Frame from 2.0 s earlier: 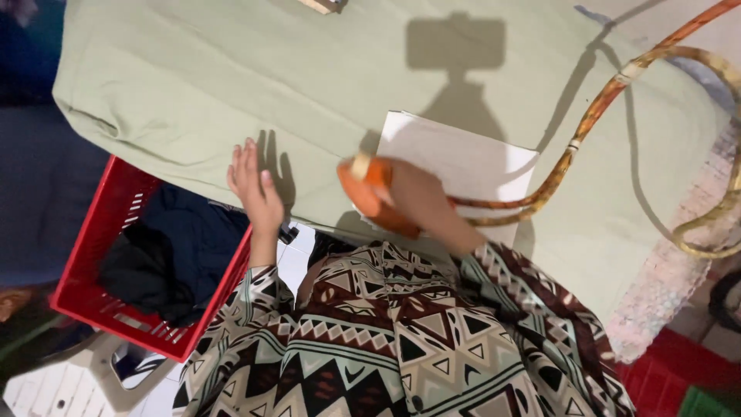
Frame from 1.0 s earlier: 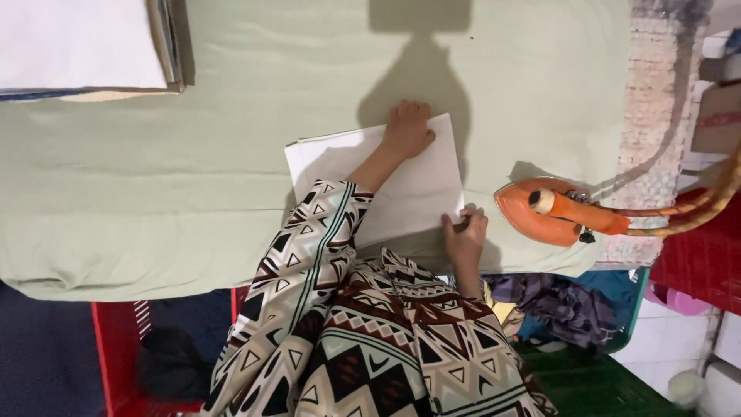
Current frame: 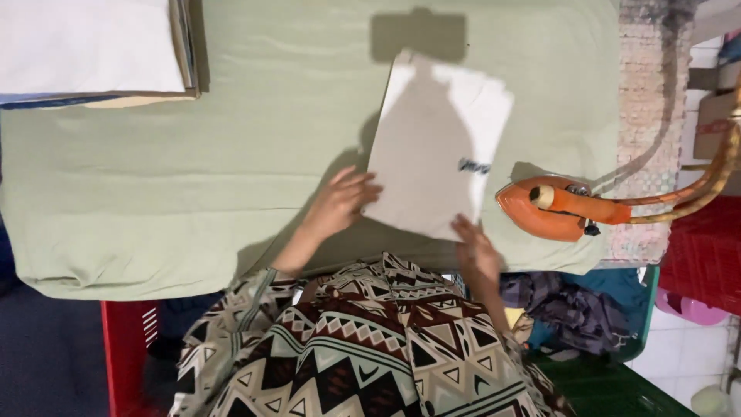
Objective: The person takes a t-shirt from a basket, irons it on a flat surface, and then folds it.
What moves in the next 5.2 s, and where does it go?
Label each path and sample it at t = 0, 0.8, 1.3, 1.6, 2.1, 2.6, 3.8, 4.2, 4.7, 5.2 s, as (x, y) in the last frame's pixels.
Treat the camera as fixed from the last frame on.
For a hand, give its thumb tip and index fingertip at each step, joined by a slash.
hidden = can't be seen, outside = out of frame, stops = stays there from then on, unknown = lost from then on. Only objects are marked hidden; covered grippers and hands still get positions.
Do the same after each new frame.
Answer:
folded white t-shirt: (438, 148) (427, 156) (422, 134) (423, 142) (415, 143) (413, 145) (416, 150) (413, 149) (432, 156) (432, 154)
left hand: (368, 204)/(376, 194) (432, 223)/(450, 206) (449, 241)/(447, 232) (439, 247)/(446, 242) (439, 247)/(442, 248) (438, 249)/(439, 246) (440, 241)/(443, 243) (404, 202)/(404, 195) (377, 201)/(369, 197) (378, 204)/(373, 197)
right hand: (463, 245)/(452, 222) (475, 128)/(478, 107) (478, 117)/(486, 108) (477, 124)/(483, 116) (484, 104)/(483, 101) (488, 100)/(489, 91) (479, 109)/(485, 105) (484, 102)/(479, 100) (416, 86)/(424, 81) (422, 68)/(426, 69)

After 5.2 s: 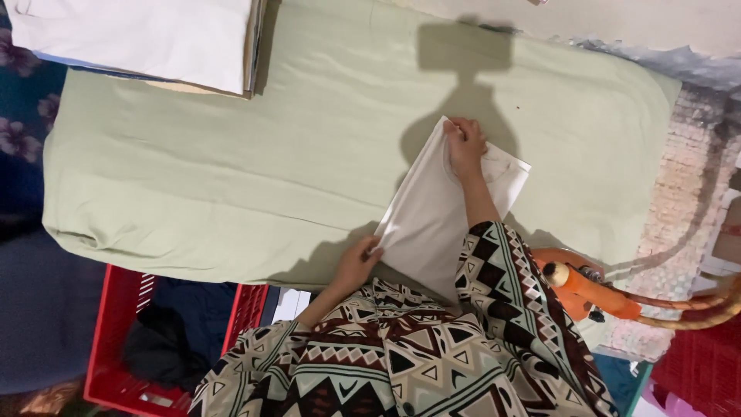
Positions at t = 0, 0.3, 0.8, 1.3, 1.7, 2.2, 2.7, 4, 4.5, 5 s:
orange steam iron: (567, 285) (567, 285) (567, 285) (567, 285) (567, 285) (567, 285) (567, 285) (564, 261) (562, 235) (515, 173)
left hand: (386, 249)/(382, 240) (381, 246)/(373, 240) (372, 243)/(370, 239) (376, 250)/(373, 249) (376, 256)/(373, 251) (371, 261)/(368, 254) (420, 139)/(418, 131) (468, 221)/(487, 193) (469, 276)/(486, 257) (436, 273)/(445, 262)
right hand: (445, 123)/(449, 123) (465, 121)/(486, 113) (522, 164)/(520, 169) (471, 254)/(478, 265) (475, 290)/(480, 292) (470, 289)/(478, 287) (518, 182)/(516, 189) (565, 271)/(564, 239) (564, 228)/(588, 221) (530, 160)/(546, 165)

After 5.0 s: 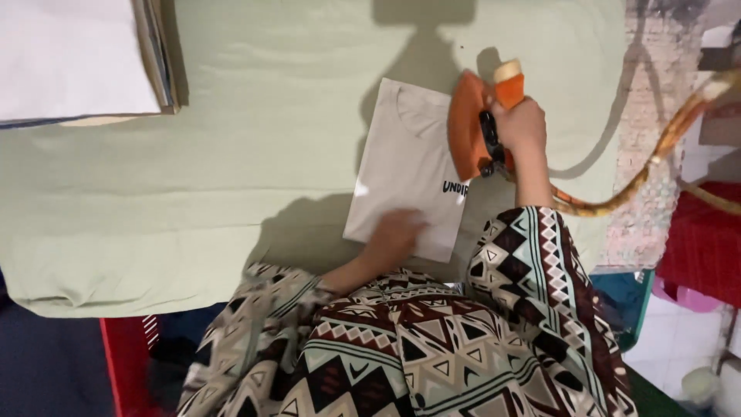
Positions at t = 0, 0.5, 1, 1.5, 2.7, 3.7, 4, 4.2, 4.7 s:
orange steam iron: (477, 127) (480, 251) (479, 197) (399, 132) (552, 212) stops
folded white t-shirt: (412, 171) (412, 171) (412, 171) (412, 171) (412, 169) (446, 158) (450, 165) (449, 176) (410, 193)
left hand: (415, 241)/(423, 229) (350, 231)/(346, 225) (356, 231)/(351, 226) (351, 251)/(350, 237) (347, 229)/(345, 226) (403, 211)/(389, 194) (400, 203)/(406, 198) (381, 184)/(403, 192) (322, 121)/(361, 123)
right hand: (490, 112)/(509, 115) (479, 254)/(498, 222) (482, 182)/(507, 178) (406, 111)/(417, 103) (440, 246)/(449, 249) (455, 231)/(434, 235) (451, 216)/(458, 216) (452, 232)/(467, 226) (457, 256)/(475, 237)

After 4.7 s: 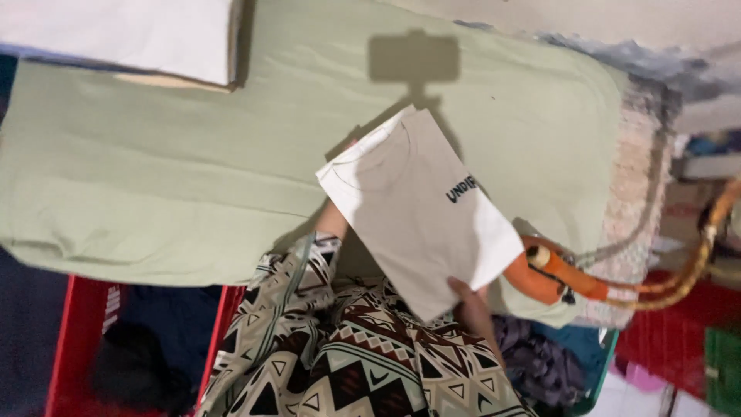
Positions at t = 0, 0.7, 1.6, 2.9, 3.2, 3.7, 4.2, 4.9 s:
folded white t-shirt: (417, 211) (383, 221) (369, 218) (369, 221) (370, 207) (382, 206) (382, 215) (384, 215)
left hand: (348, 124)/(383, 135) (438, 275)/(447, 270) (439, 269)/(438, 257) (440, 268)/(443, 261) (305, 190)/(305, 188) (317, 171)/(314, 170) (319, 183)/(312, 174) (358, 213)/(348, 178)
right hand: (449, 280)/(466, 265) (393, 143)/(393, 131) (387, 147)/(395, 140) (383, 134)/(382, 111) (400, 121)/(407, 122) (411, 126)/(414, 127) (419, 179)/(423, 164) (381, 195)/(398, 166)

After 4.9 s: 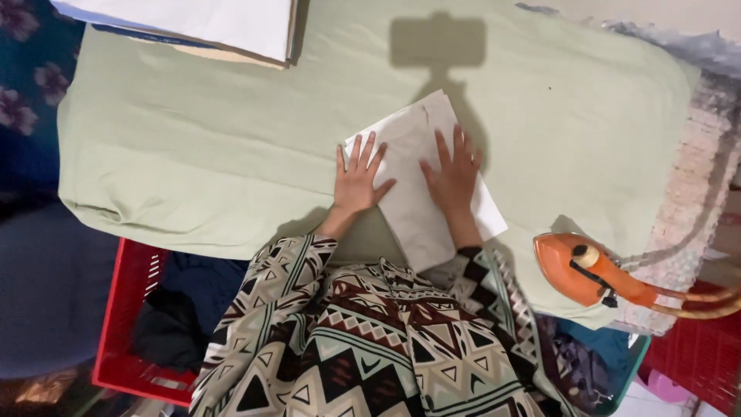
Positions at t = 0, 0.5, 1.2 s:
left hand: (395, 181)/(386, 145) (413, 202)/(416, 167) (404, 272)/(409, 259)
right hand: (418, 163)/(437, 133) (465, 200)/(491, 182) (450, 257)/(463, 259)

